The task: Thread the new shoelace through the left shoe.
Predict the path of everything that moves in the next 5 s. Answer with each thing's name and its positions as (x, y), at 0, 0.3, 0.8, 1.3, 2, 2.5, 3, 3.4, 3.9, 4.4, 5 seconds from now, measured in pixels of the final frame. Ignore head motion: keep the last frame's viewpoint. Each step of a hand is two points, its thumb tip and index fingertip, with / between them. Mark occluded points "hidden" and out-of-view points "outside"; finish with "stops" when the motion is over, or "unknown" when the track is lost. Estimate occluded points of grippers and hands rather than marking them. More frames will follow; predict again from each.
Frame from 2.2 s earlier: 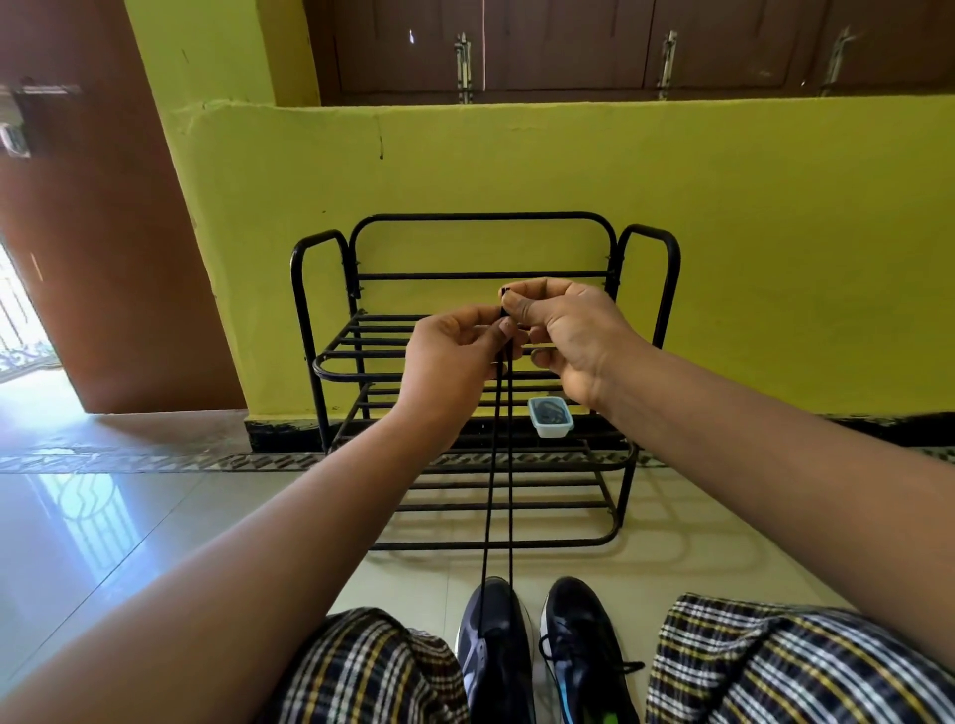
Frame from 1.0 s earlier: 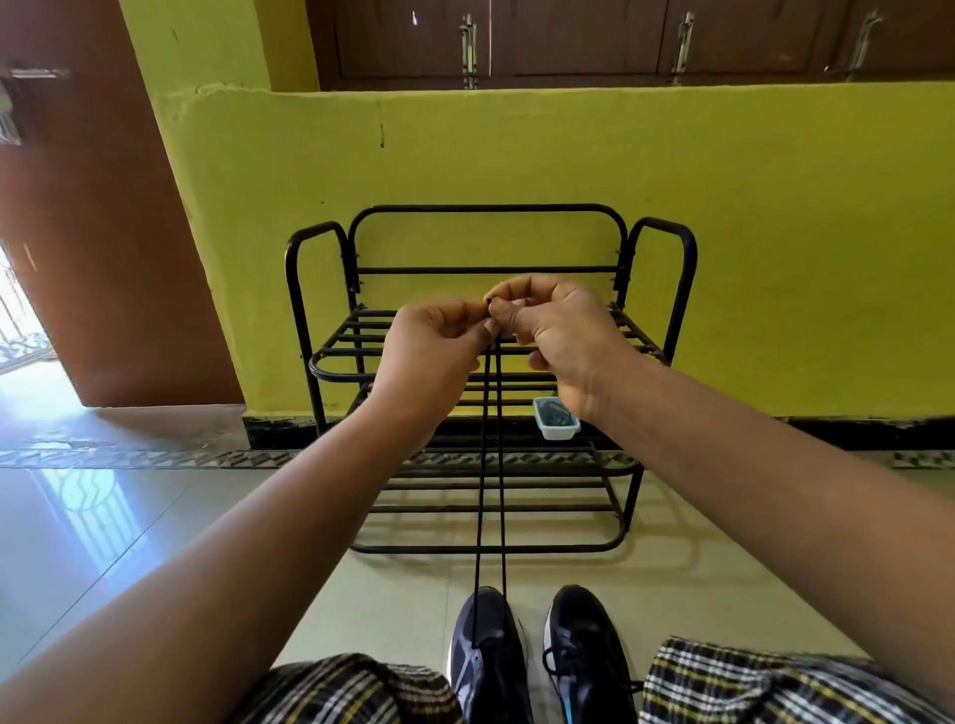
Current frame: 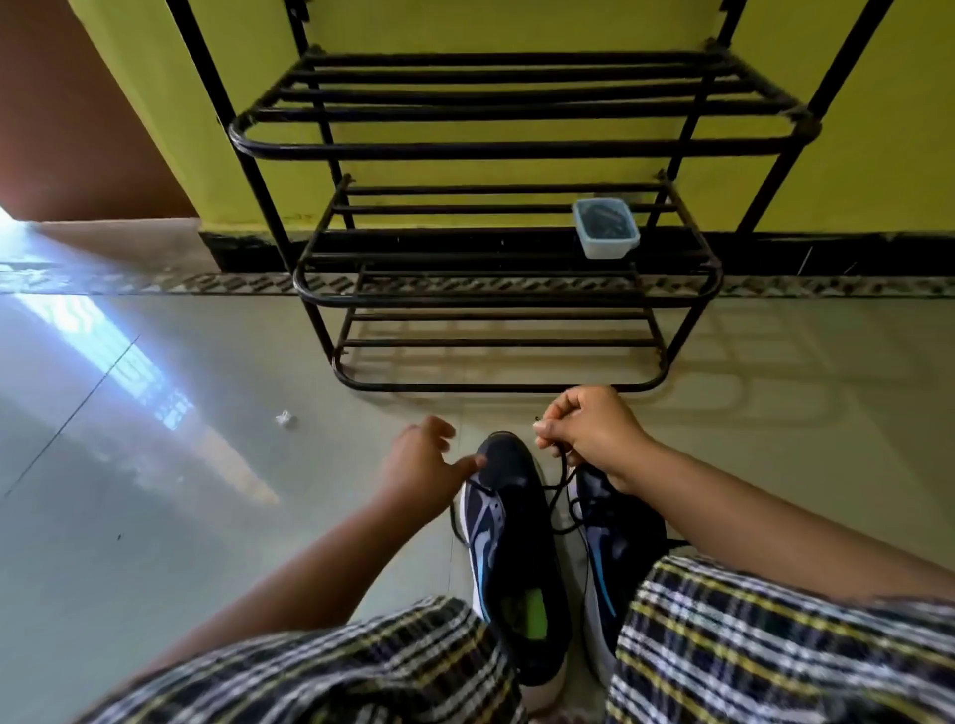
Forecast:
black shoelace: (555, 485) (549, 488) (465, 484) (462, 480) (466, 483) (445, 475) (446, 477) (447, 478) (467, 491) (475, 473) (454, 497)
black sneaker with green insole: (515, 560) (518, 560) (520, 568) (517, 563) (517, 565) (522, 561) (520, 540) (522, 537) (515, 560) stops
left hand: (486, 457)/(453, 430) (527, 537)/(497, 510) (479, 544)/(503, 515) (482, 546)/(504, 510) (500, 504)/(502, 509) (492, 504)/(496, 514) (503, 504)/(502, 499) (487, 500)/(502, 511) (434, 430)/(443, 435) (454, 445)/(475, 455) (454, 516)/(447, 529)
right hand: (539, 428)/(547, 430) (544, 460)/(543, 447) (529, 498)/(528, 501) (513, 503)/(509, 511) (507, 502)/(504, 509) (523, 510)/(507, 506) (534, 598)/(529, 599) (517, 613)/(534, 617) (515, 617)/(513, 612) stops

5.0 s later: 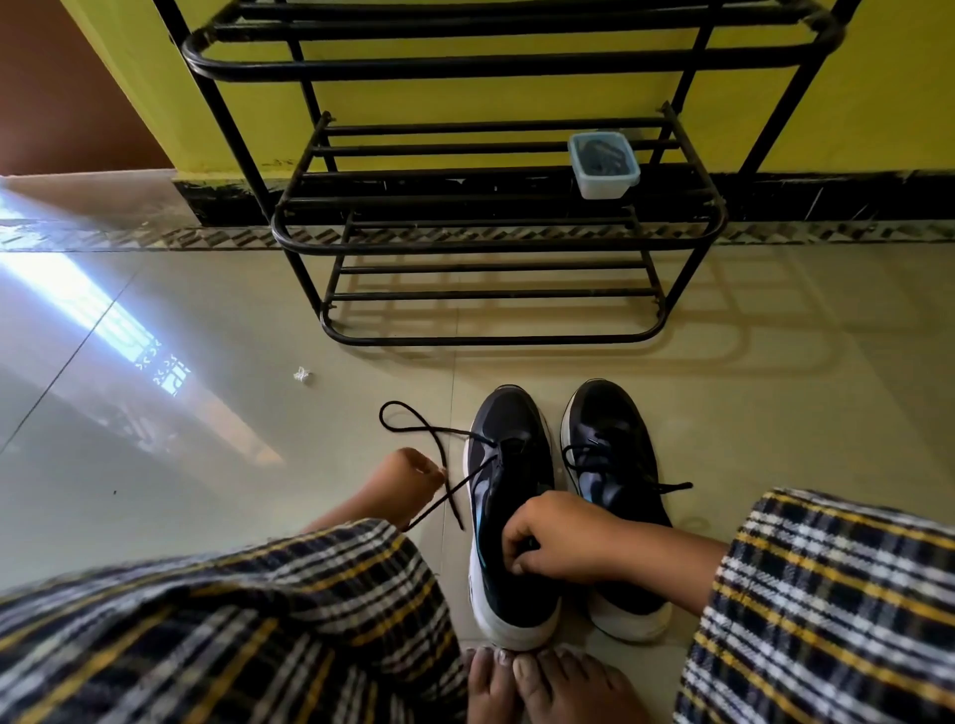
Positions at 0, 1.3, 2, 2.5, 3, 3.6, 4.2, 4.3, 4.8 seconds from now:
black shoelace: (445, 448) (441, 437) (457, 437) (457, 411) (460, 410) (460, 416) stops
left hand: (445, 466)/(438, 479) (466, 504)/(471, 493) (441, 398)/(448, 394) (499, 455)/(504, 460) (502, 452)/(506, 457) (507, 466)/(510, 472) (501, 462)/(509, 464) (498, 465)/(506, 464) (508, 449)/(514, 472)
right hand: (508, 556)/(498, 554) (504, 561)/(499, 562) (505, 489)/(540, 492) (559, 490)/(566, 484) (547, 498)/(553, 493) (541, 499)/(540, 501) (541, 505)/(550, 510) (541, 503)/(550, 507) (533, 501)/(537, 506)

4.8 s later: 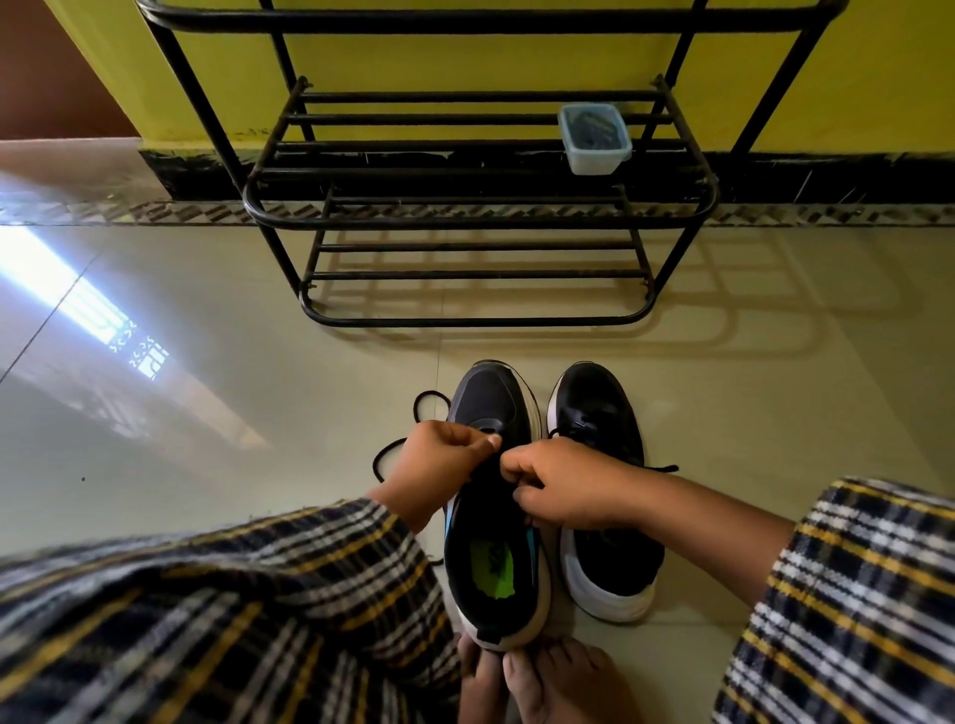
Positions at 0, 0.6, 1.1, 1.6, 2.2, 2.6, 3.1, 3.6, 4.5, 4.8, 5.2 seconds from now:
black shoelace: (442, 402) (487, 444) (477, 435) (492, 434) (518, 398) (500, 437) (497, 443) (515, 424) (486, 431) (485, 431) (478, 430)
left hand: (494, 433)/(499, 457) (490, 438)/(492, 449) (494, 462)/(479, 447) (496, 466)/(476, 450) (495, 465)/(475, 445) (495, 467)/(475, 446) (493, 467)/(473, 447) (492, 470)/(473, 449) (448, 464)/(473, 448) (445, 463)/(471, 438) (441, 468)/(467, 451)
right hand: (518, 486)/(523, 491) (495, 451)/(501, 448) (510, 415)/(507, 424) (517, 433)/(531, 430) (577, 280)/(564, 291) (513, 447)/(519, 439) (511, 451)/(521, 462) (551, 388)/(559, 405) (508, 394)/(497, 389) (522, 400)/(506, 402) (497, 427)/(494, 425)

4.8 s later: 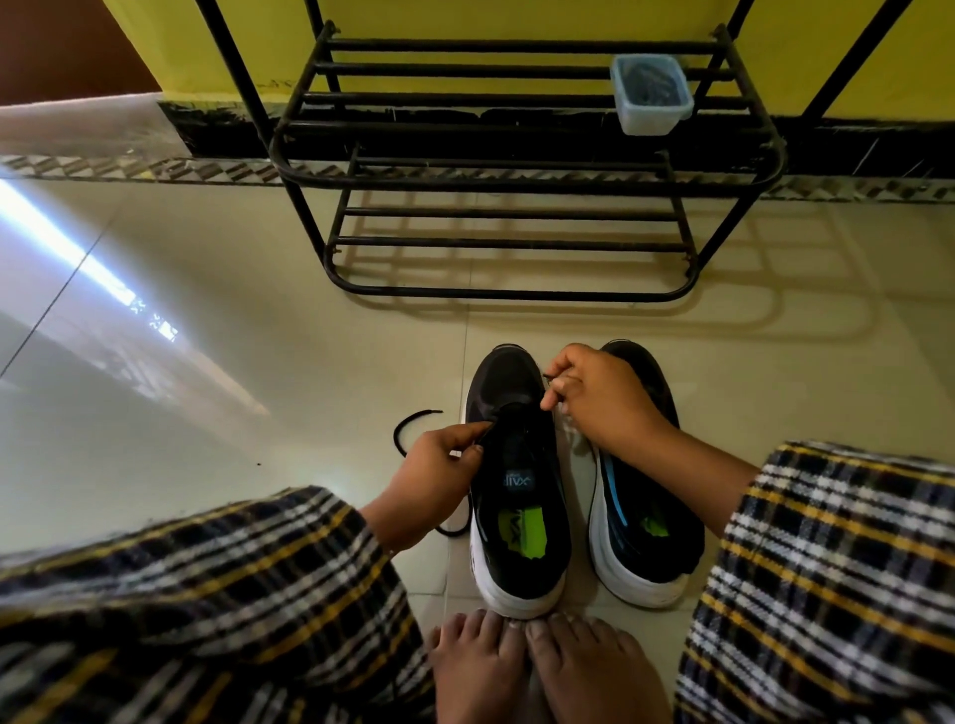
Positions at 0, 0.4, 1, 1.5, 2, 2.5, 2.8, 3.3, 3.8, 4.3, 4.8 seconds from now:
black shoelace: (519, 409) (511, 407) (492, 423) (487, 434) (490, 427) (474, 428) (480, 432) (463, 441) (459, 463) (463, 478) (461, 475)
left hand: (478, 440)/(504, 416) (473, 445)/(500, 429) (470, 445)/(496, 436) (475, 443)/(494, 435) (486, 429)/(491, 437) (441, 372)/(456, 376) (478, 431)/(482, 430) (426, 357)/(439, 365) (443, 474)/(454, 488) (453, 504)/(457, 530) (415, 443)/(400, 416)
right hand: (559, 377)/(542, 379) (532, 405)/(529, 402) (507, 411)/(506, 414) (496, 424)/(499, 430) (495, 430)/(498, 429) (517, 454)/(570, 465) (526, 456)/(573, 476) (527, 459)/(575, 481) (535, 458)/(576, 478) (536, 458)/(558, 483) (530, 461)/(560, 488)

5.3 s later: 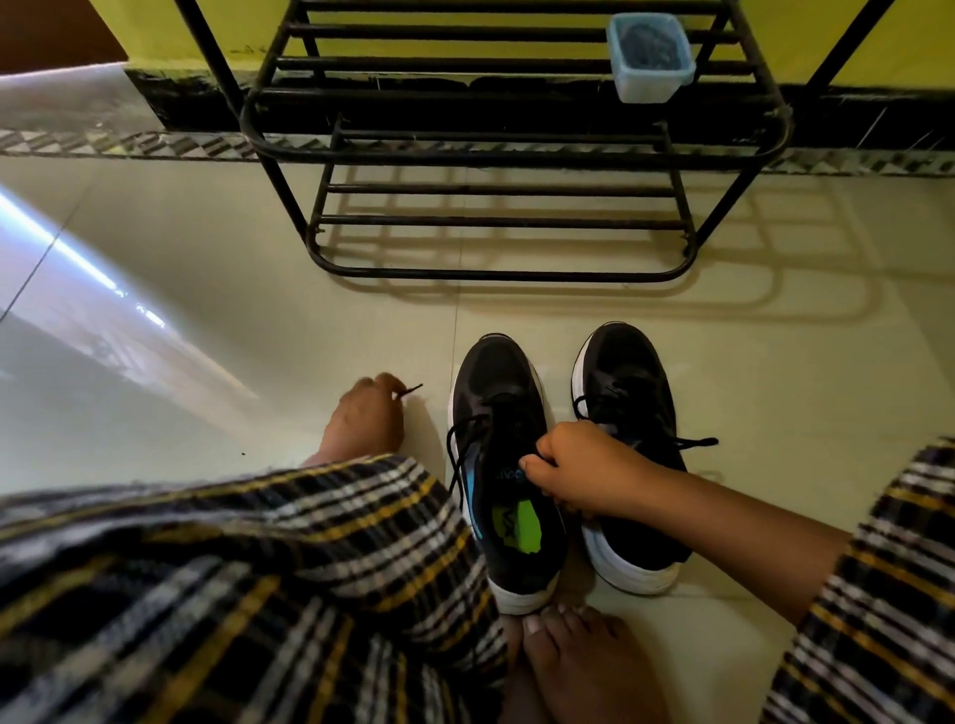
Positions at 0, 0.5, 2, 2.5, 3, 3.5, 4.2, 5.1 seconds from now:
black shoelace: (454, 440) (456, 403) (486, 418) (491, 420) (496, 411) (504, 413) (510, 423) (517, 434)
left hand: (392, 393)/(397, 387) (446, 318)/(462, 318) (496, 429)/(504, 426) (499, 428)/(510, 423) (500, 418)/(514, 413) (507, 419)/(496, 407) (507, 434)/(502, 411) (507, 459)/(481, 428)
right hand: (520, 450)/(552, 475) (521, 450)/(551, 477) (511, 457)/(540, 488) (506, 463)/(540, 491) (503, 464)/(542, 491) (502, 465)/(547, 490) (520, 421)/(521, 425) (538, 442)/(567, 461)

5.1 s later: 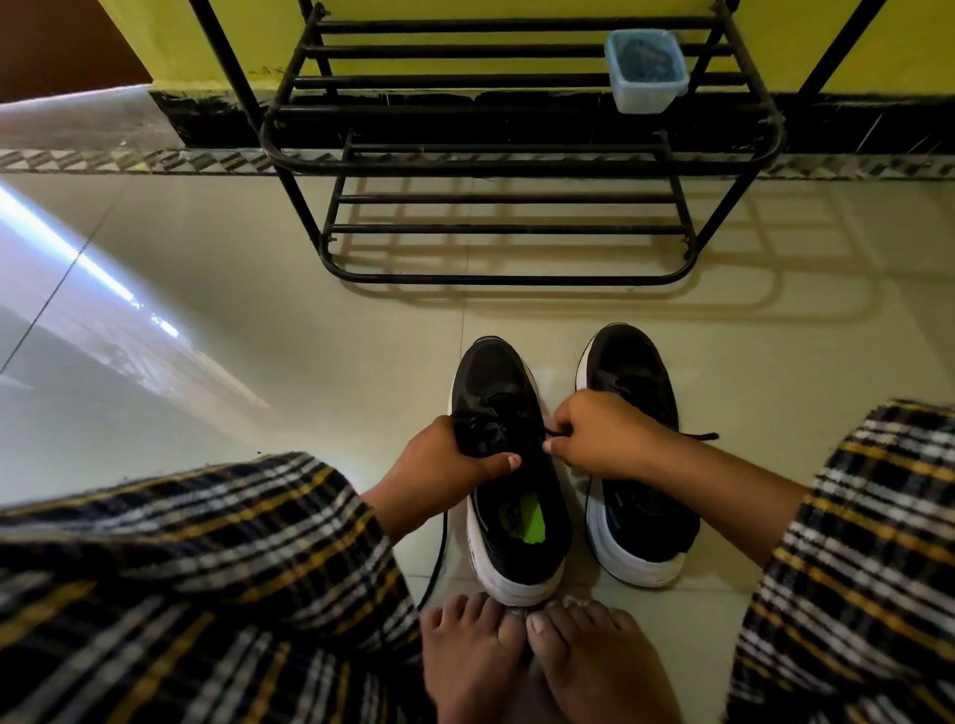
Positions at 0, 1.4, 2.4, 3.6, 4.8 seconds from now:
black shoelace: (522, 430) (528, 409) (544, 416) (513, 424) (491, 416)
left hand: (513, 454)/(488, 425) (518, 455)/(492, 421) (495, 446)/(479, 431) (474, 451)/(486, 423) (469, 453)/(497, 420)
right hand: (543, 437)/(571, 455) (528, 426)/(531, 390) (566, 392)/(566, 374) (538, 416)/(532, 412) (521, 429)/(512, 430)

